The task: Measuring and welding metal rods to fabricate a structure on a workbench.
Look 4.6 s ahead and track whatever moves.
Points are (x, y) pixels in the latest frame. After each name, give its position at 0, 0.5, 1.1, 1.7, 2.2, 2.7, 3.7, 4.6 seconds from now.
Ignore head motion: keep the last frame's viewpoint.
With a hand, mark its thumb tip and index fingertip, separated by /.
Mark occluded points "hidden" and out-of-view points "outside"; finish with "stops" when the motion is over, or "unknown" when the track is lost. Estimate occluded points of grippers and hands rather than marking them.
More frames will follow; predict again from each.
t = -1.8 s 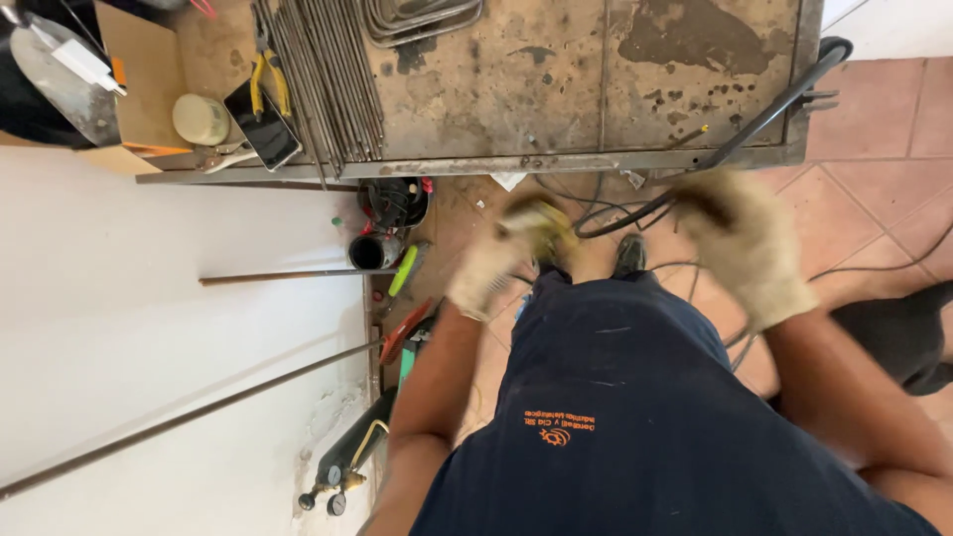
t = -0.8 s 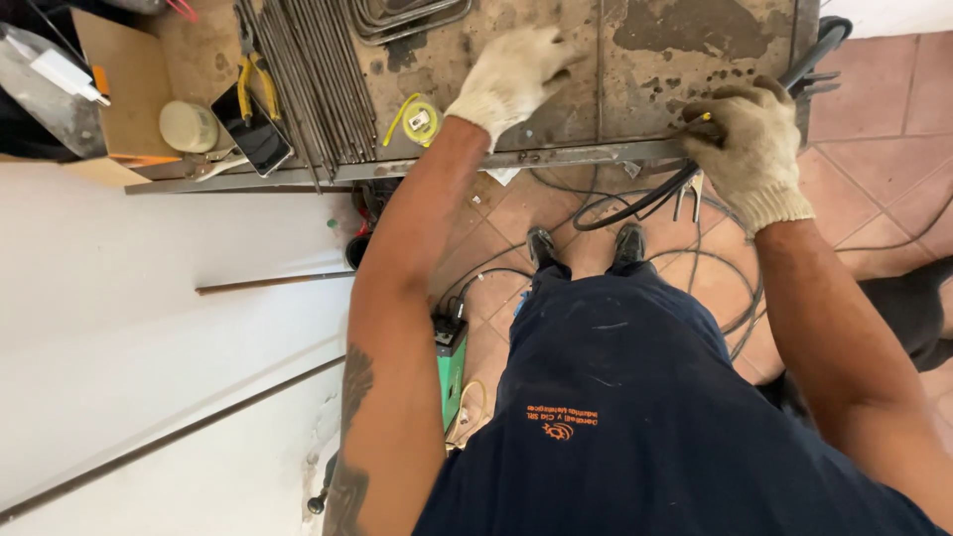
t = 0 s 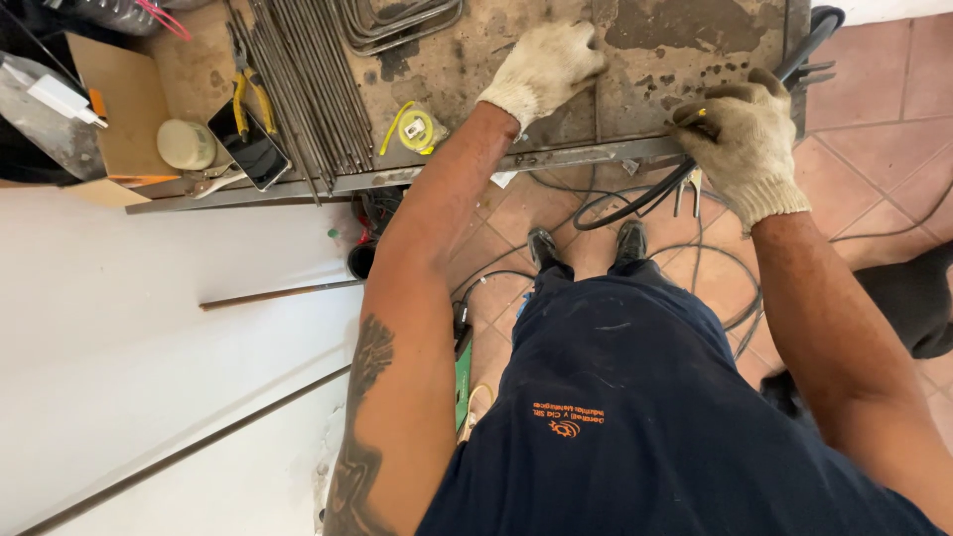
left hand: (595, 71)/(578, 68) (605, 68)/(586, 69) (519, 142)/(549, 108) (543, 152)/(544, 145) (541, 152)/(543, 146) (542, 152)/(542, 148) stops
right hand: (679, 136)/(681, 112) (682, 136)/(685, 112) (684, 138)/(680, 116) (680, 138)/(674, 117) (682, 143)/(685, 112) (714, 135)/(716, 87) (650, 56)/(624, 43) (602, 77)/(585, 75)

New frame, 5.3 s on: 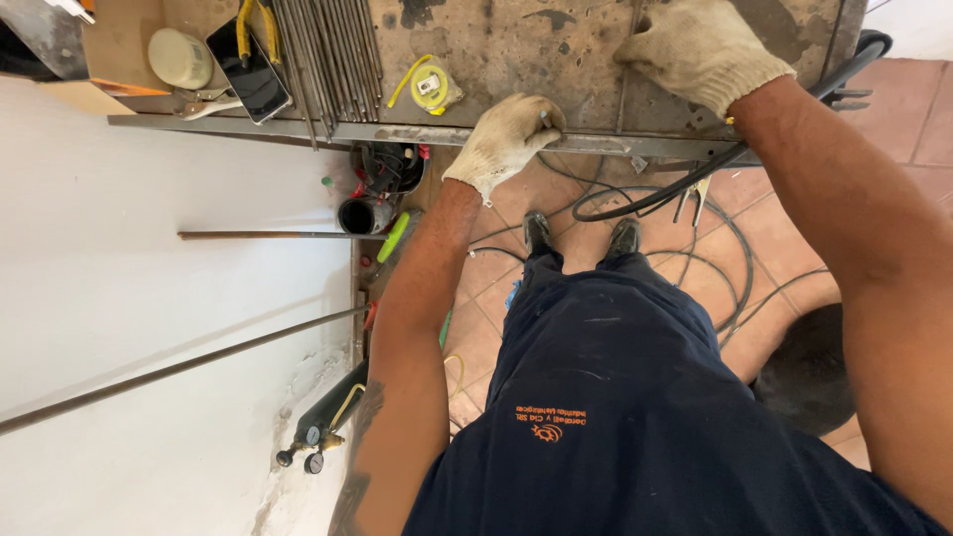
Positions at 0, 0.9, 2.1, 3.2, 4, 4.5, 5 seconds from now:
right hand: (632, 57)/(619, 52) (643, 59)/(623, 49) (639, 56)/(638, 50) (623, 45)/(655, 45) (624, 47)/(651, 39) (630, 57)/(633, 43) (798, 22)/(785, 11)

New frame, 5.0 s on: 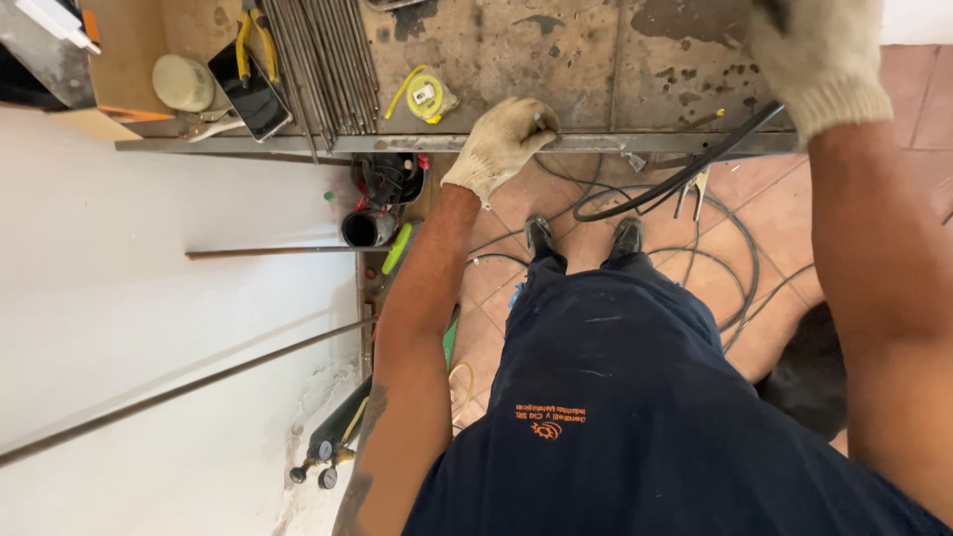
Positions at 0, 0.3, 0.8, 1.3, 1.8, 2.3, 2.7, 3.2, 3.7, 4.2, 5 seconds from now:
yellow tape measure: (426, 97) (426, 97) (426, 97) (426, 97) (430, 94) (633, 248) (640, 254) (614, 252) (737, 184) (737, 154) (736, 161)
left hand: (550, 135)/(553, 136) (550, 136)/(552, 136) (549, 140)/(553, 126) (529, 137)/(548, 117) (448, 115)/(422, 62) (660, 277)/(633, 215) (651, 259)/(640, 235) (598, 234)/(592, 227) (560, 172)/(564, 178) (575, 151)/(579, 162) (571, 150)/(572, 164)
right hand: (775, 17)/(762, 7) (738, 138)/(735, 88) (697, 164)/(712, 103) (718, 158)/(739, 93) (745, 191)/(751, 172) (621, 286)/(620, 205) (632, 276)/(621, 216) (606, 269)/(612, 246) (729, 171)/(728, 178) (733, 140)/(738, 149) (731, 149)/(737, 155)

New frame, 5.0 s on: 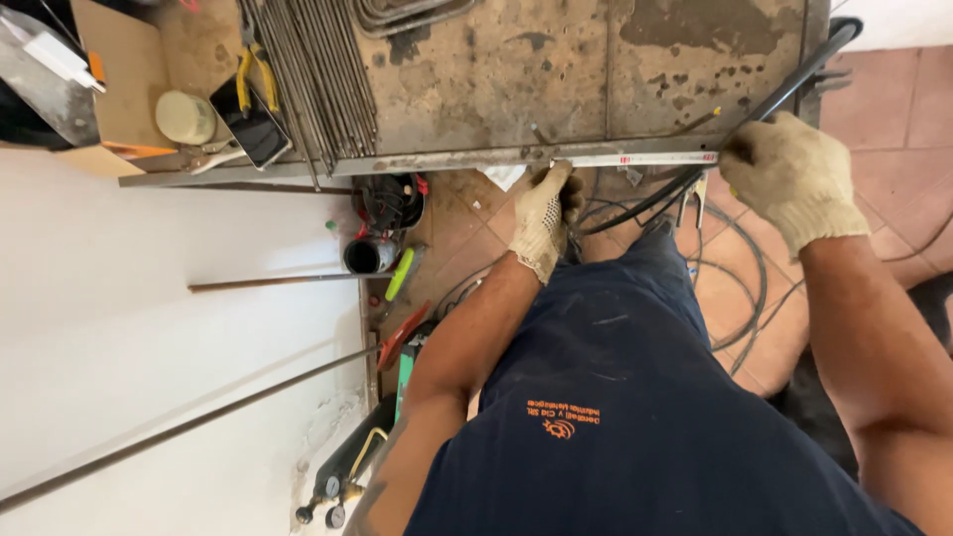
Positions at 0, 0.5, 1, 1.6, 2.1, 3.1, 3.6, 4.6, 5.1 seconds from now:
yellow tape measure: (733, 161) (722, 152) (721, 149) (719, 146) (718, 143) (748, 223) (602, 253) (391, 103) (388, 93)
black welding torch with cable: (844, 30) (844, 30) (844, 30) (844, 30) (844, 30) (844, 30) (844, 30) (850, 64) (898, 15)
left hand: (567, 161)/(568, 175) (563, 156)/(566, 170) (563, 155)/(563, 170) (561, 154)/(566, 174) (560, 151)/(564, 180) (567, 220)/(574, 226) (614, 246)/(619, 218) (390, 93)/(363, 71) (359, 97)/(345, 74)
right hand: (727, 149)/(733, 155) (710, 145)/(738, 147) (718, 144)/(740, 144) (713, 141)/(737, 140) (712, 135)/(735, 136) (735, 216)/(731, 216) (629, 245)/(628, 211) (872, 3)/(861, 36) outside

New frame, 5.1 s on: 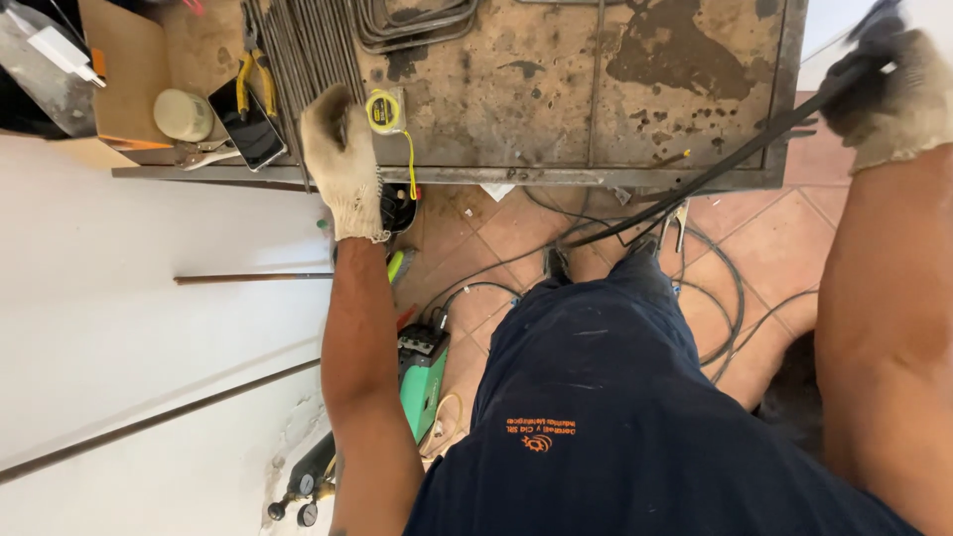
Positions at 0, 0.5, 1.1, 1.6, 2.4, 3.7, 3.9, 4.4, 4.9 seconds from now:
black welding torch with cable: (861, 71) (875, 221) outside (684, 277) (606, 266) (587, 239) stops
left hand: (355, 110)/(343, 87) (413, 112)/(409, 81) (576, 85)/(571, 68) (602, 88)/(593, 94) (595, 89)/(588, 108) (596, 91)/(590, 110) (598, 92)/(593, 110) (603, 94)/(595, 109) (610, 110)/(620, 106)
right hand: (868, 45)/(871, 53) (849, 195)/(854, 179) (869, 311)/(893, 247) (663, 315)/(694, 275) (602, 294)/(623, 272) (583, 268)/(614, 249) (579, 265)/(614, 250) (574, 264)/(608, 262) (573, 263)/(605, 261)

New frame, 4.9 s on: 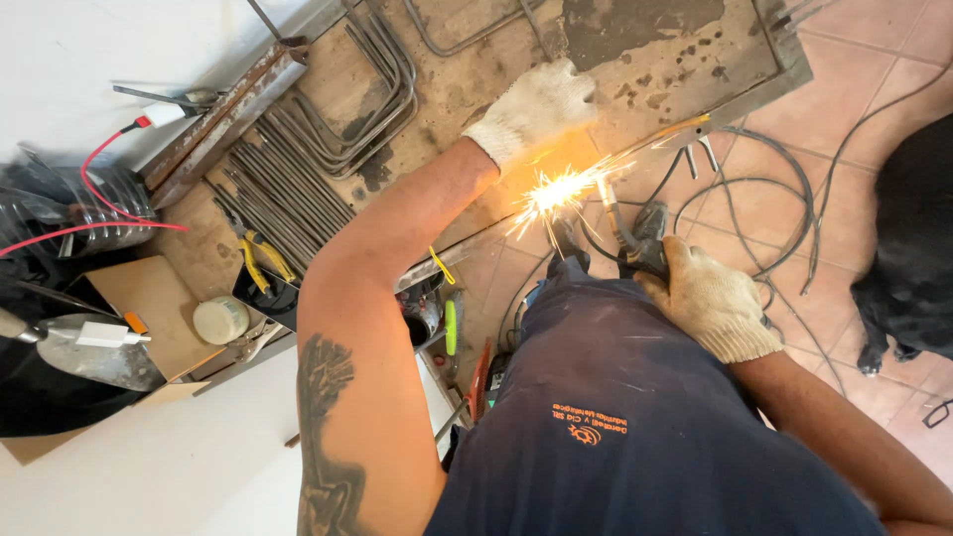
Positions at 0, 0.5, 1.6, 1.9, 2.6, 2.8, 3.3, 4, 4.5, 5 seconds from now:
black welding torch with cable: (631, 246) (637, 243) (652, 269) (661, 261) (715, 217) (723, 201) (707, 192) (700, 215) (706, 237) (817, 247)
left hand: (588, 109)/(597, 101) (569, 82)/(556, 81) (585, 107)/(571, 120) (580, 108)/(571, 118) (553, 98)/(553, 78) (609, 235)/(613, 216) (682, 251)/(676, 239) (635, 247)/(632, 229) (671, 242)/(662, 238) (814, 295)/(789, 257)
right hand: (639, 276)/(669, 255) (664, 290)/(672, 248) (671, 305)/(679, 270) (680, 297)/(686, 260) (747, 241)/(732, 208) (756, 222)/(735, 190) (734, 210)/(721, 182) (731, 235)/(699, 198) (733, 243)/(688, 199) (789, 264)/(754, 244)

